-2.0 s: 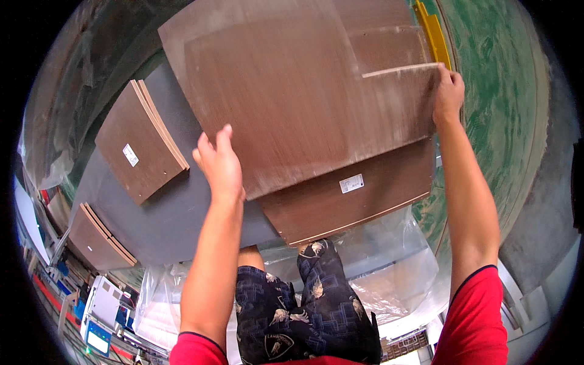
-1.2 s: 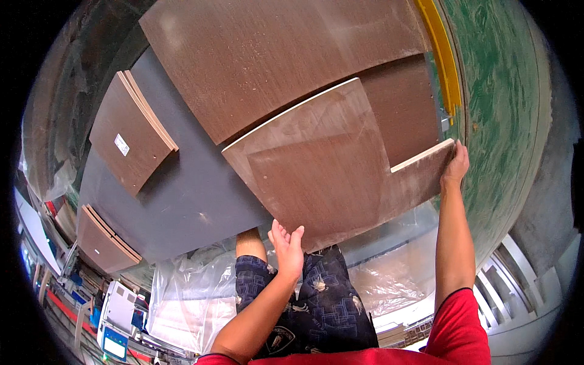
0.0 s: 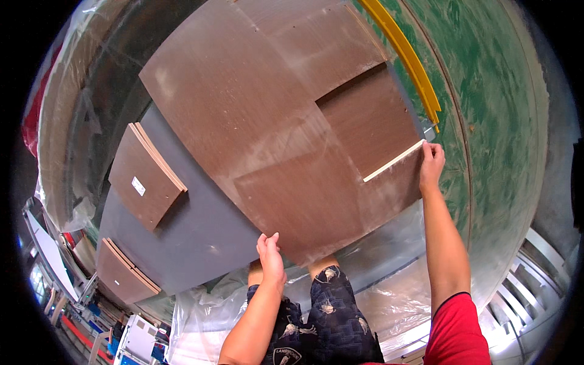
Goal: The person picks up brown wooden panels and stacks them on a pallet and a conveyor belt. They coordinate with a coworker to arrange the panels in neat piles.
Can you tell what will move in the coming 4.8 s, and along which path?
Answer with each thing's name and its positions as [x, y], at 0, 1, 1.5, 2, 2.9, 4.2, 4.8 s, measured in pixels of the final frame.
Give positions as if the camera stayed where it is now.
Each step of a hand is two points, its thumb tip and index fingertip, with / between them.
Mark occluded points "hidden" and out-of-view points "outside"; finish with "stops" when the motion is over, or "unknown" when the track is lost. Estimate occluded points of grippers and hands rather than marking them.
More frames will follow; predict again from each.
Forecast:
L-shaped notched brown wooden panel: [315, 190] [318, 200] [318, 206] [303, 182] [447, 364] [325, 193] [317, 171]
left hand: [275, 236]/[267, 234] [259, 224]/[264, 225] [268, 244]/[272, 240] [267, 294]/[229, 261] outside [279, 248]/[288, 245] [264, 233]/[261, 215]
right hand: [425, 144]/[426, 149] [423, 194]/[415, 191] [442, 195]/[432, 183] [439, 216]/[424, 200] [508, 327]/[505, 305] [374, 266]/[391, 231] [367, 237]/[378, 230]

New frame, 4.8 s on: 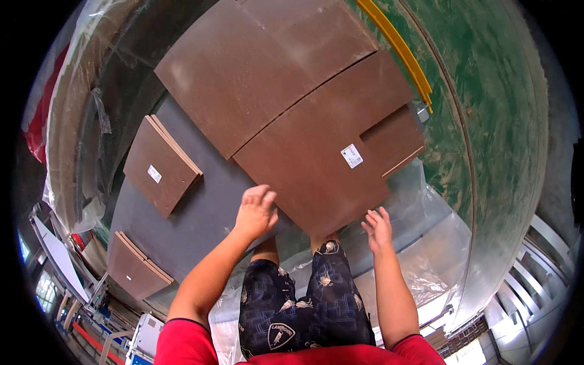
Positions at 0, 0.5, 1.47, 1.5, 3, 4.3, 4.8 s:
L-shaped notched brown wooden panel: [319, 151] [313, 150] [307, 150] [307, 150] [300, 170] [300, 170] hidden
left hand: [273, 210]/[270, 192] [249, 157]/[220, 145] [240, 163]/[220, 144] [240, 163]/[220, 144] [252, 225]/[251, 216] [246, 340]/[253, 326] [210, 361]/[214, 350]
right hand: [369, 212]/[380, 207] [361, 210]/[380, 204] [358, 218]/[377, 207] [358, 217]/[377, 207] [370, 211]/[380, 190] [279, 252]/[282, 240] [189, 296]/[192, 284]

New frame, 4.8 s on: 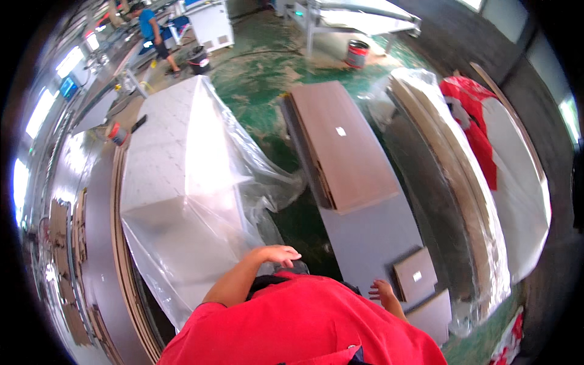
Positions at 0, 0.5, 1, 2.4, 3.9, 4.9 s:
left hand: [299, 254]/[298, 256] [260, 175]/[259, 181] [236, 108]/[236, 115] [225, 41]/[224, 47] [138, 75]/[138, 79] [119, 71]/[122, 72]
right hand: [373, 283]/[372, 283] [348, 226]/[349, 229] [294, 95]/[294, 98] [269, 26]/[270, 30] [143, 73]/[143, 75] [152, 83]/[153, 85]

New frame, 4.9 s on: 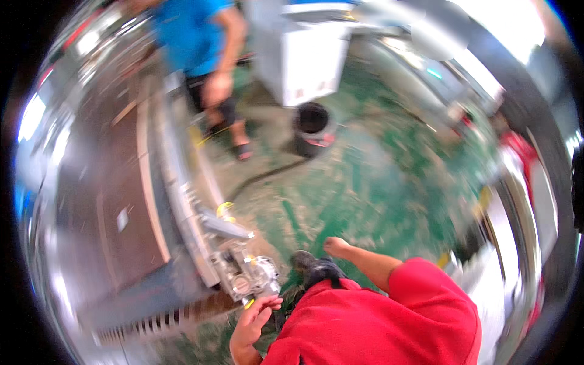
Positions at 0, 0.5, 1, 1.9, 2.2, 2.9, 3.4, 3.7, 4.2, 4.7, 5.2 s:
small rectangular brown panel with white label: [125, 214] [125, 214] [125, 214] [125, 214] [125, 214] [125, 214] [126, 217] [128, 211] [136, 226] stops
left hand: [271, 309]/[278, 297] [250, 358]/[257, 350] outside outside outside [99, 306]/[86, 287] [97, 298]/[88, 282] [98, 299]/[89, 284] [96, 300]/[84, 285] [99, 311]/[86, 294] [99, 313]/[87, 297]
right hand: [327, 247]/[328, 248] [330, 325]/[333, 320] [299, 311]/[301, 308] [210, 334]/[214, 332] [179, 341]/[179, 338] [128, 294]/[120, 281] [130, 281]/[122, 272] [135, 277]/[126, 270] [117, 287]/[109, 268] [122, 288]/[120, 270] [117, 298]/[114, 286]

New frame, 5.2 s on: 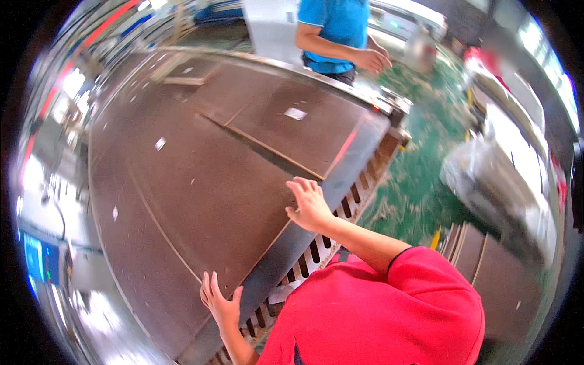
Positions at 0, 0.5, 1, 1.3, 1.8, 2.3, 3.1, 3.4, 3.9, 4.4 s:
left hand: [240, 290]/[213, 274] [266, 274]/[252, 249] [292, 289]/[286, 272] [322, 308]/[320, 291] [398, 333]/[398, 321] [393, 334]/[389, 321] [356, 309]/[351, 292] [320, 299]/[310, 287] [241, 289]/[224, 297] [236, 289]/[223, 295]
right hand: [290, 210]/[291, 183] [341, 251]/[344, 233] [381, 315]/[380, 319] [382, 320]/[384, 321] [412, 337]/[409, 337] [413, 329]/[411, 330] [395, 301]/[394, 300] [388, 259]/[386, 254] [315, 190]/[308, 174] [309, 198]/[302, 181]

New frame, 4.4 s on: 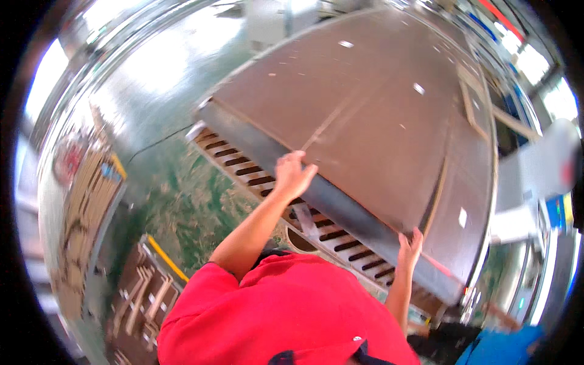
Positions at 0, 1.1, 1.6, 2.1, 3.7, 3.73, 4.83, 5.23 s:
long brown wooden panel with white label: [404, 117] [410, 122] [400, 126] [391, 127] [383, 215] [383, 212] [342, 188] [334, 175]
left hand: [312, 167]/[300, 154] [280, 173]/[276, 185] [274, 186]/[275, 186] [283, 198]/[283, 196] [230, 362]/[251, 352] outside [211, 254]/[230, 263] [218, 254]/[232, 259]
right hand: [400, 235]/[413, 227] [402, 264]/[404, 255] [375, 285]/[378, 280] [356, 258]/[351, 261] [329, 355]/[334, 343] [332, 358]/[336, 346] [319, 344]/[323, 333] [313, 341]/[317, 332]

